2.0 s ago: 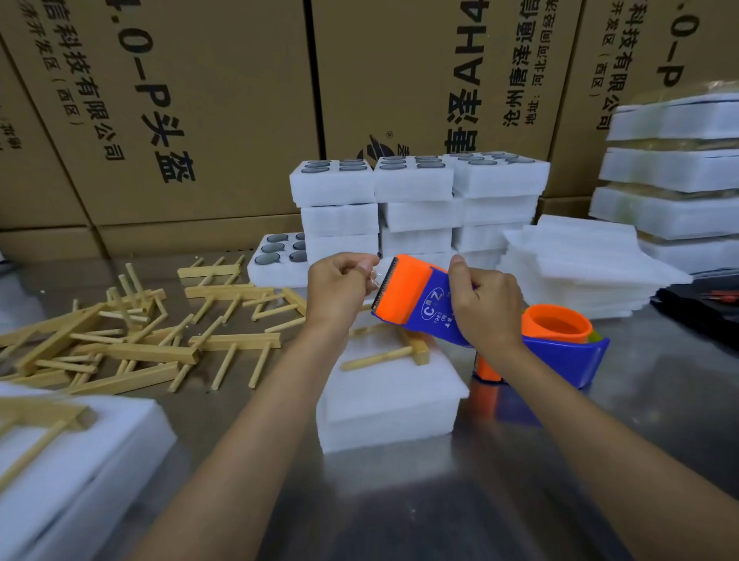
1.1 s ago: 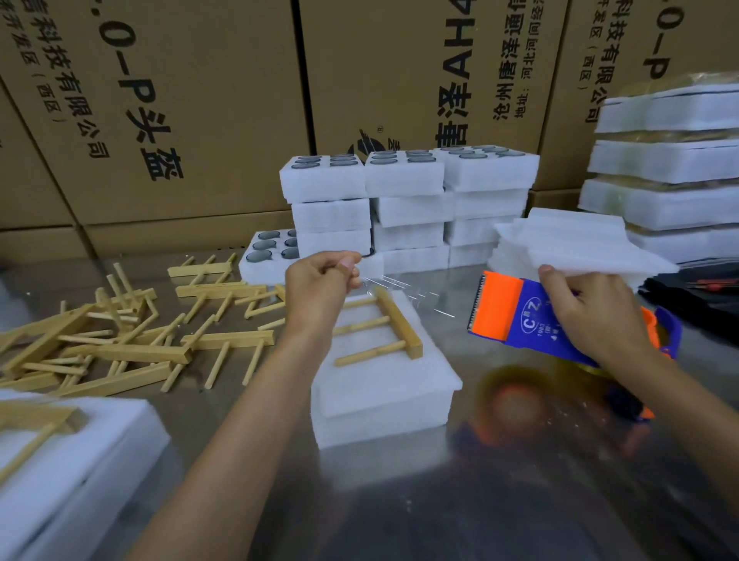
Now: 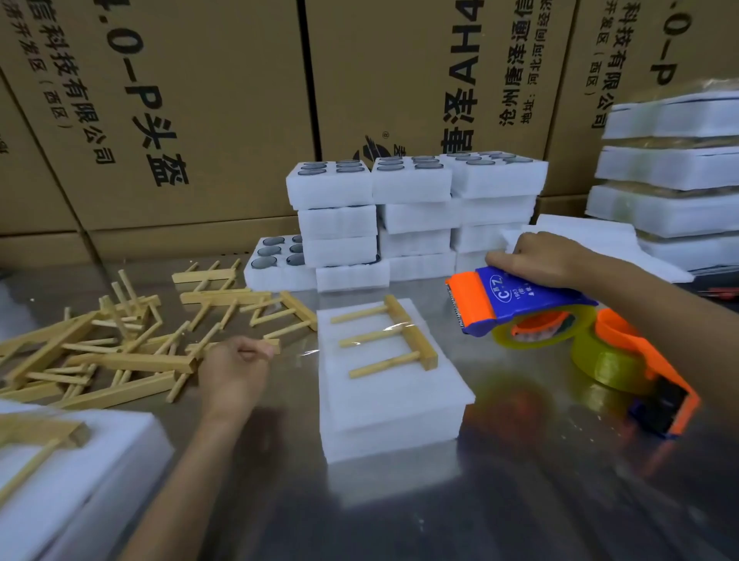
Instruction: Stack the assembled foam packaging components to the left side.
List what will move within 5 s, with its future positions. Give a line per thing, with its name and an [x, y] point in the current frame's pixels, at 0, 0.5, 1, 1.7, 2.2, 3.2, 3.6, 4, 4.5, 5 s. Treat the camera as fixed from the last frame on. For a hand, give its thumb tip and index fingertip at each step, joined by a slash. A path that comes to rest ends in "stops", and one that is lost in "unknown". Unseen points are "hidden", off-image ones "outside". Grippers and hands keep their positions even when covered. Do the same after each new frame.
orange and blue tape dispenser: [520, 305] [520, 326] [523, 323] [523, 324] [521, 321] [559, 331] [570, 336] [564, 339] [553, 343] [544, 340]
left hand: [263, 351]/[272, 350] [308, 371]/[308, 347] [469, 357]/[430, 301] [456, 365]/[432, 310] [461, 356]/[428, 300] [447, 349]/[425, 294] [454, 336]/[438, 317] [478, 324]/[472, 338] [477, 327]/[474, 334] [480, 320]/[482, 325]
right hand: [482, 251]/[509, 272] [482, 273]/[508, 291] [491, 271]/[518, 294] [489, 270]/[512, 292] [485, 268]/[513, 285] [519, 277]/[540, 295] [530, 279]/[556, 294] [520, 282]/[547, 296] [510, 289]/[540, 298] [528, 284]/[556, 300]

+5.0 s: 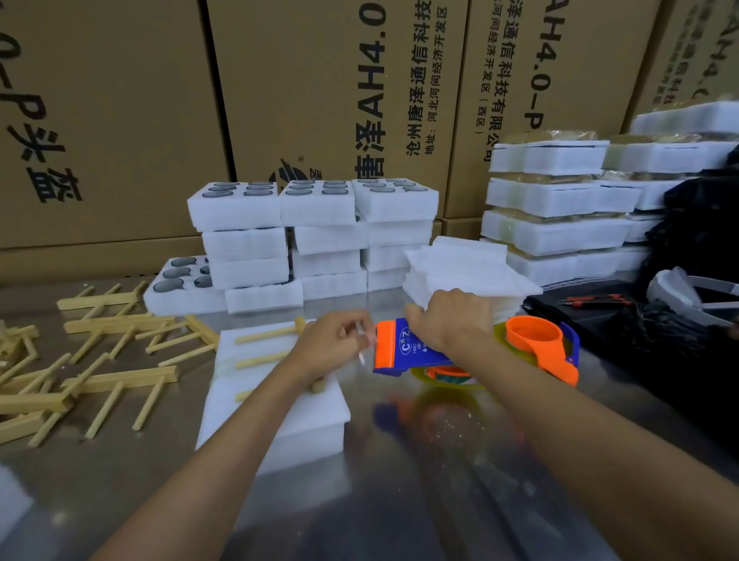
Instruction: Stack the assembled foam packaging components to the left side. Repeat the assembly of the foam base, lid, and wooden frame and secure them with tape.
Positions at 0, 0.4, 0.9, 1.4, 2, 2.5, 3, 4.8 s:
orange and blue tape dispenser: [427, 350] [416, 358] [416, 363] [433, 366] stops
white foam package with wooden frame on top: [275, 396] [275, 396] [275, 396] [272, 395] [273, 400] [262, 369] [233, 382] outside
left hand: [368, 336]/[370, 341] [373, 331]/[376, 329] [358, 346]/[372, 357] [345, 378]/[346, 347] [231, 360]/[250, 371] [214, 350]/[215, 331] [186, 348]/[211, 351] [135, 333]/[142, 317]
right hand: [412, 301]/[436, 314] [414, 326]/[435, 354] [422, 332]/[438, 333] [450, 320]/[475, 312] [321, 357]/[306, 369] [308, 329]/[290, 347] [273, 328]/[260, 362] [242, 337]/[240, 343]

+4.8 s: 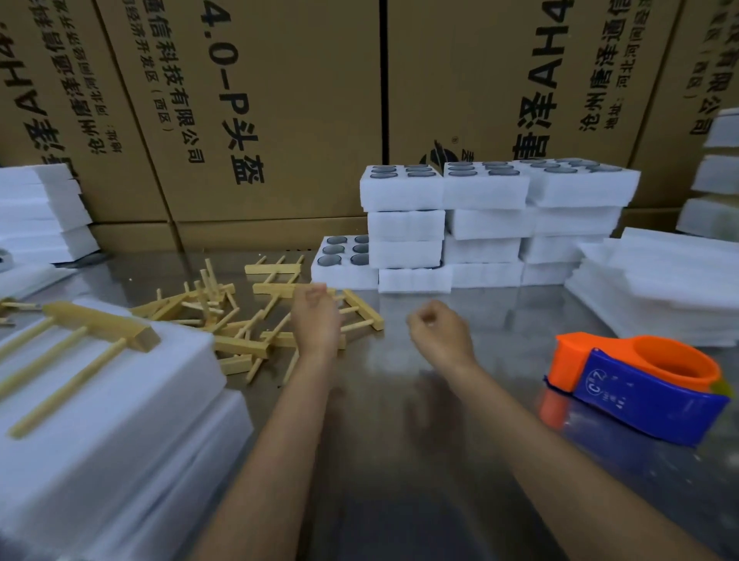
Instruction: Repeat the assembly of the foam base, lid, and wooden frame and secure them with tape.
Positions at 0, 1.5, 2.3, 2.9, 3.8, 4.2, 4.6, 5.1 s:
white foam base holding six dark cups: [343, 260] [325, 260] [463, 360] [477, 354] [470, 392] [478, 394] stops
thin white foam lid sheet: [676, 257] [676, 257] [676, 257] [686, 258] [455, 326] [449, 334] stops
wooden frame with three pegs: [353, 312] [353, 312] [353, 312] [353, 312] [353, 312] [353, 312] [353, 312] [374, 271]
left hand: [322, 300]/[327, 287] [328, 295]/[316, 288] [438, 404]/[429, 367] [421, 353]/[424, 324] [409, 344]/[404, 328] [400, 343]/[404, 327] [355, 326]/[355, 308] [365, 301]/[374, 304]
right hand: [411, 317]/[408, 323] [451, 320]/[448, 331] [483, 346]/[474, 338] [616, 275]/[647, 261] [420, 372]/[411, 353] [487, 343]/[499, 331] [483, 347]/[500, 335] [480, 348]/[500, 337]

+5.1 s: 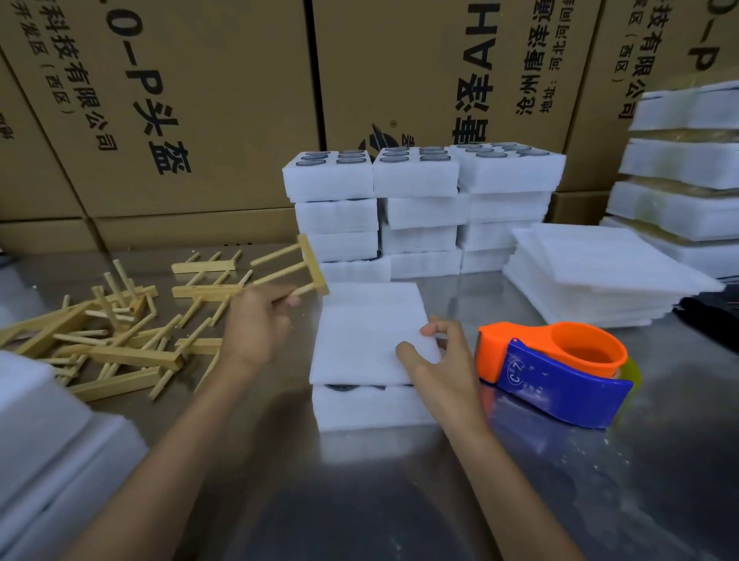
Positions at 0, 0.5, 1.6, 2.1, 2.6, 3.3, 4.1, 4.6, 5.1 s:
orange and blue tape dispenser: [555, 370] [555, 370] [502, 353] [479, 281] [528, 295] [557, 280] [568, 264] [559, 299] [563, 316]
wooden frame with three pegs: [291, 268] [387, 318] [352, 348] [352, 348] [352, 348] [352, 348] [331, 288] [359, 322] [351, 337]
left hand: [284, 300]/[295, 303] [378, 333]/[385, 326] [425, 327]/[456, 322] [360, 227]/[381, 231] [203, 257]/[220, 246] [294, 305]/[299, 339] [263, 289]/[272, 285] [287, 340]/[290, 337] [259, 340]/[267, 337]
right hand: [401, 346]/[422, 332] [480, 333]/[479, 310] [569, 311]/[558, 357] [499, 216]/[517, 270] [502, 234]/[526, 265] [522, 219]/[543, 243] [526, 198]/[560, 229] [517, 239]/[553, 266] [516, 254]/[549, 270]

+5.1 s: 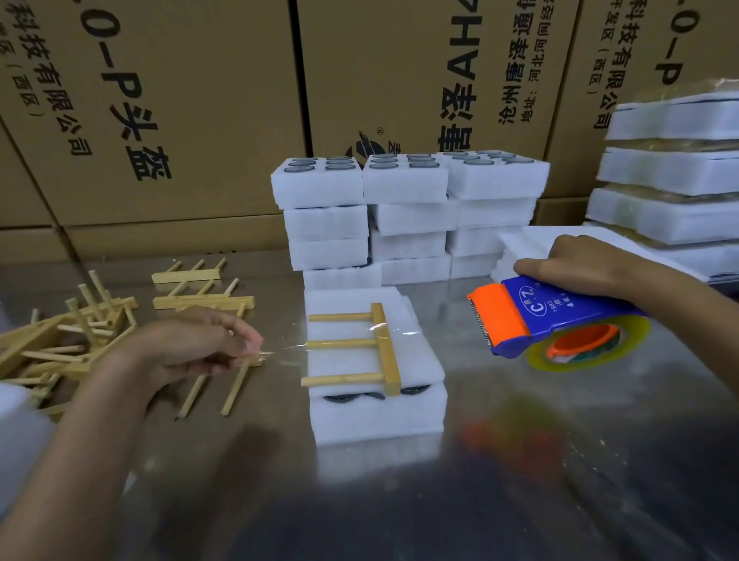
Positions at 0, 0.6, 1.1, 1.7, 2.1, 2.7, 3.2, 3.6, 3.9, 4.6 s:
orange and blue tape dispenser: [557, 319] [542, 352] [549, 341] [544, 241] [542, 327] [540, 338] [567, 343] [617, 353] [612, 356] [582, 366]
thin white foam lid sheet: [372, 344] [372, 344] [374, 345] [382, 346] [382, 344] [386, 346] [386, 351] [379, 347] stops
wooden frame with three pegs: [360, 348] [356, 354] [372, 359] [377, 356] [374, 357] [372, 357] [370, 359] [359, 355] stops
left hand: [251, 352]/[259, 348] [303, 375]/[309, 378] [412, 304]/[389, 289] [388, 279]/[408, 307] [402, 304]/[408, 306] [427, 318]/[389, 295] [413, 318]/[388, 286] [421, 294]/[397, 279] [498, 337]/[493, 366] [500, 361]/[488, 362]
right hand: [508, 259]/[540, 275] [493, 293]/[523, 313] [499, 279]/[528, 297] [474, 181]/[526, 195] [488, 274]/[524, 280] [491, 287]/[521, 302] [515, 287]/[540, 304] [556, 294]/[587, 311] [552, 295]/[582, 309] [529, 306]/[564, 311]

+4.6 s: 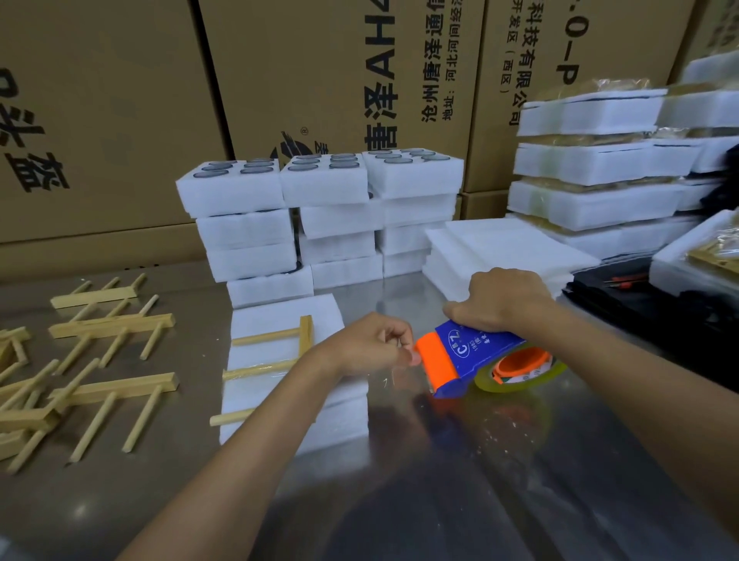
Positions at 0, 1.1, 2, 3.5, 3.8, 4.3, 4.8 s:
orange and blue tape dispenser: [487, 356] [484, 391] stops
white foam base holding six dark cups: [329, 421] [329, 421] [329, 421] [329, 421] [329, 421] [329, 421] [297, 423]
left hand: [418, 358]/[407, 360] [404, 327]/[406, 330] [320, 301]/[319, 303] [318, 302]/[311, 302] [317, 302]/[311, 300] [316, 295]/[303, 279] [263, 340]/[274, 342]
right hand: [446, 300]/[477, 303] [504, 354]/[517, 359] [396, 302]/[410, 272] [397, 299]/[385, 263] [363, 363]/[358, 323] [363, 378]/[365, 362] [348, 359]/[341, 345]

